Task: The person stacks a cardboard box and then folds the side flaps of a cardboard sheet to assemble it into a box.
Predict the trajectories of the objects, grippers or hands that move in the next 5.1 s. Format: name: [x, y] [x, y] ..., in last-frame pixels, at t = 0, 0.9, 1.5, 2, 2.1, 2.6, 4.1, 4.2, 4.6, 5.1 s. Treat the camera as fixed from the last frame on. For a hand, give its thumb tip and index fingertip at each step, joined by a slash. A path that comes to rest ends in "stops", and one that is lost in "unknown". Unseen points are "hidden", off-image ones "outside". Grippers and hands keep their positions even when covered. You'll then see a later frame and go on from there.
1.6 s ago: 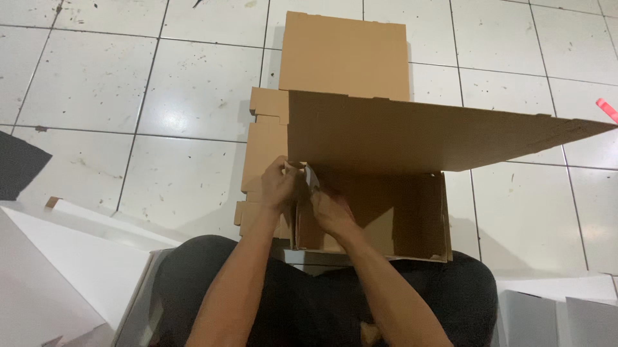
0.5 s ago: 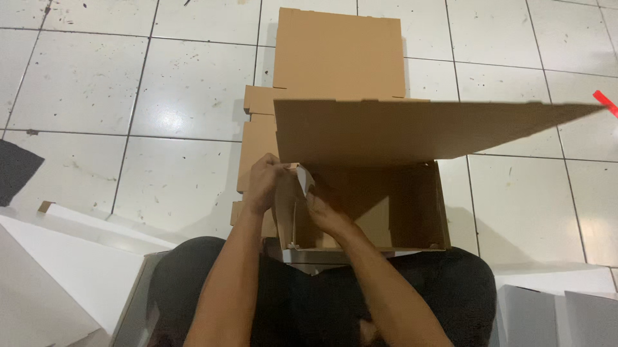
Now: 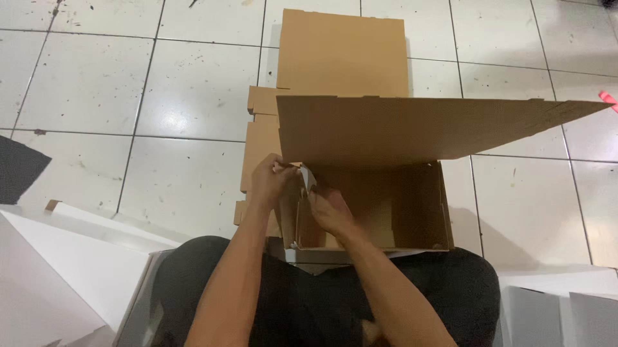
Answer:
white and brown cardboard box with lid: [370, 173] [370, 173] [369, 176] [368, 177] [368, 175] [369, 172] [371, 172] [371, 171] [368, 153] [382, 152]
left hand: [296, 171]/[291, 167] [290, 164]/[289, 162] [288, 169]/[296, 161] [293, 166]/[293, 156] [293, 162]/[296, 160] [287, 159]/[289, 162] [301, 176]/[298, 170] [301, 180]/[300, 177] [295, 174]/[297, 182] [313, 209]/[313, 213]
right hand: [306, 188]/[306, 196] [312, 189]/[311, 204] [317, 203]/[319, 212] [301, 199]/[309, 213] [306, 205]/[313, 216] [307, 195]/[309, 206] [298, 207]/[299, 183] [301, 208]/[300, 183] [327, 243]/[327, 244] [330, 228]/[337, 233]

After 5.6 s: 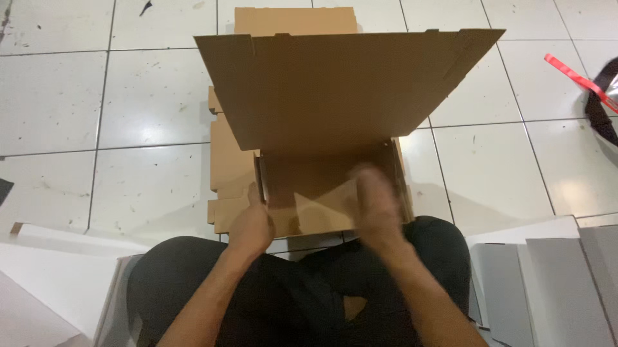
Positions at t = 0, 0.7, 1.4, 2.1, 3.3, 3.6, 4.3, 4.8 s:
left hand: [270, 222]/[253, 184] [269, 171]/[264, 154] [267, 166]/[268, 153] [260, 159]/[263, 157] [262, 171]/[257, 160] [262, 163]/[243, 152] [248, 127]/[234, 142] [246, 139]/[247, 145]
right hand: [342, 191]/[352, 170] [399, 178]/[395, 163] [387, 164]/[391, 152] [385, 144]/[387, 145] [389, 185]/[387, 179] [394, 176]/[396, 172] [421, 113]/[436, 111] [421, 123]/[428, 133]

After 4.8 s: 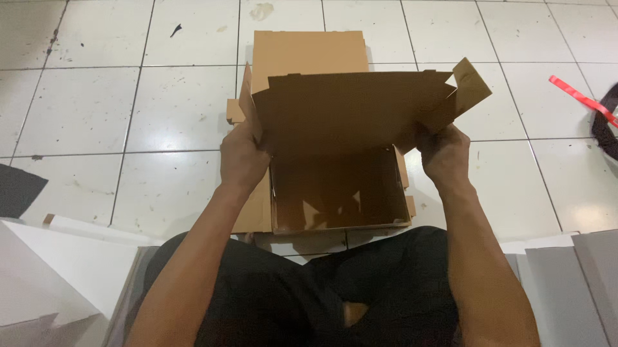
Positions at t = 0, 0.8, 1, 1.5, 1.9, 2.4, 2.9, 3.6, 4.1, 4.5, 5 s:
white and brown cardboard box with lid: [338, 156] [339, 163] [340, 180] [341, 212] [337, 212] [329, 195] [326, 192] [331, 193] stops
left hand: [259, 144]/[259, 148] [271, 146]/[258, 105] [268, 155]/[260, 155] [253, 221]/[267, 189] [288, 205]/[265, 190] [280, 179]/[258, 169] [270, 150]/[248, 138] [273, 151]/[261, 154] [284, 196]/[259, 177] [308, 253]/[285, 194] [294, 228]/[283, 194]
right hand: [421, 134]/[427, 144] [422, 143]/[423, 150] [415, 157]/[410, 148] [417, 206]/[407, 181] [404, 193]/[405, 189] [384, 177]/[388, 179] [385, 176]/[385, 181] [392, 171]/[396, 181] [389, 172]/[385, 187] [384, 170]/[385, 176] [389, 173]/[387, 183]

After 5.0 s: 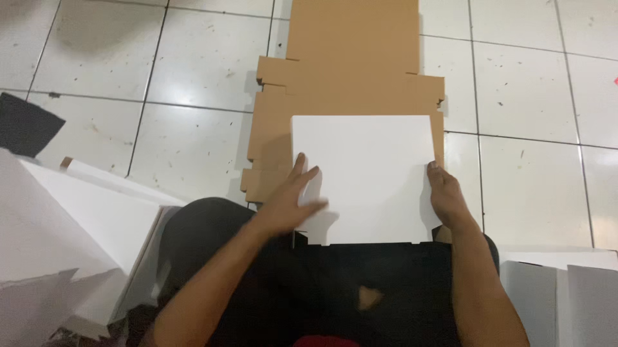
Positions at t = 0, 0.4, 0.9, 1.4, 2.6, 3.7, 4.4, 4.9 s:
white and brown cardboard box with lid: [364, 179] [362, 188] [361, 187] [363, 185] [361, 182] [377, 172] [371, 123] [368, 117]
left hand: [325, 208]/[316, 170] [298, 221]/[316, 183] [282, 235]/[319, 190] [288, 247]/[318, 187] [294, 216]/[321, 191] [306, 196]/[310, 164] [298, 103]/[291, 83] [287, 93]/[285, 106]
right hand: [432, 162]/[424, 171] [430, 162]/[421, 173] [409, 185]/[425, 157] [378, 246]/[350, 209] [428, 206]/[437, 199] [475, 177]/[463, 163] [486, 111]/[481, 124] [461, 110]/[448, 113]

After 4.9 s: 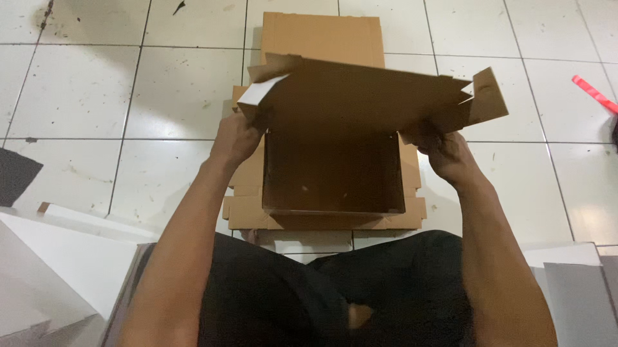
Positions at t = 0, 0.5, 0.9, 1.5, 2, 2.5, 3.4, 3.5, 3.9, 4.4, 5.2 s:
white and brown cardboard box with lid: [338, 138] [332, 136] [334, 137] [334, 137] [334, 140] [334, 148] [336, 147] [335, 147] [336, 155] [341, 158] [338, 160]
left hand: [259, 122]/[259, 133] [258, 121]/[258, 127] [268, 104]/[269, 108] [273, 100]/[268, 107] [267, 127]/[266, 128] [257, 144]/[260, 150] [263, 135]/[257, 142] [262, 135]/[257, 142] [270, 133]/[268, 133] [272, 146]/[270, 144] [271, 134]/[266, 140]
right hand: [422, 125]/[413, 128] [407, 144]/[405, 134] [410, 127]/[407, 124] [409, 126]/[406, 127] [408, 130]/[406, 128] [404, 156]/[402, 155] [409, 159]/[407, 159] [410, 159]/[408, 159] [404, 153]/[400, 148] [413, 154]/[404, 153] [411, 152]/[407, 160]

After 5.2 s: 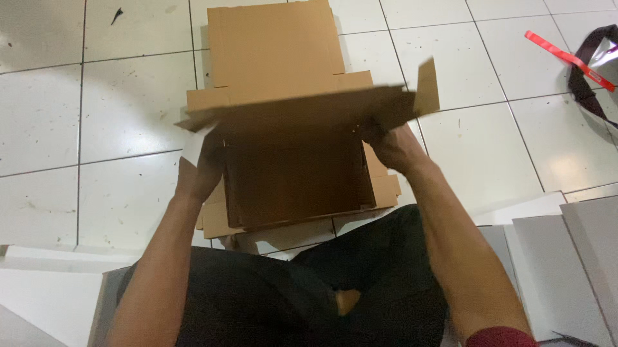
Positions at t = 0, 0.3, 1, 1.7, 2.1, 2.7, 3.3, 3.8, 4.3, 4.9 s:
white and brown cardboard box with lid: [299, 152] [302, 191] [303, 192] [301, 202] [302, 202] [301, 205] [299, 198] [293, 171] stops
left hand: [226, 137]/[224, 143] [227, 163]/[228, 170] [211, 174]/[218, 153] [243, 174]/[233, 168] [239, 175]/[226, 176] [237, 205]/[228, 190] [262, 166]/[223, 140] [255, 138]/[218, 120] [246, 150]/[218, 144] [257, 163]/[215, 148]
right hand: [369, 133]/[368, 141] [384, 152]/[371, 135] [378, 176]/[359, 144] [378, 176]/[366, 155] [366, 177]/[370, 169] [367, 183]/[373, 158] [353, 175]/[364, 152] [327, 138]/[344, 120] [349, 164]/[358, 147] [377, 208]/[372, 179]

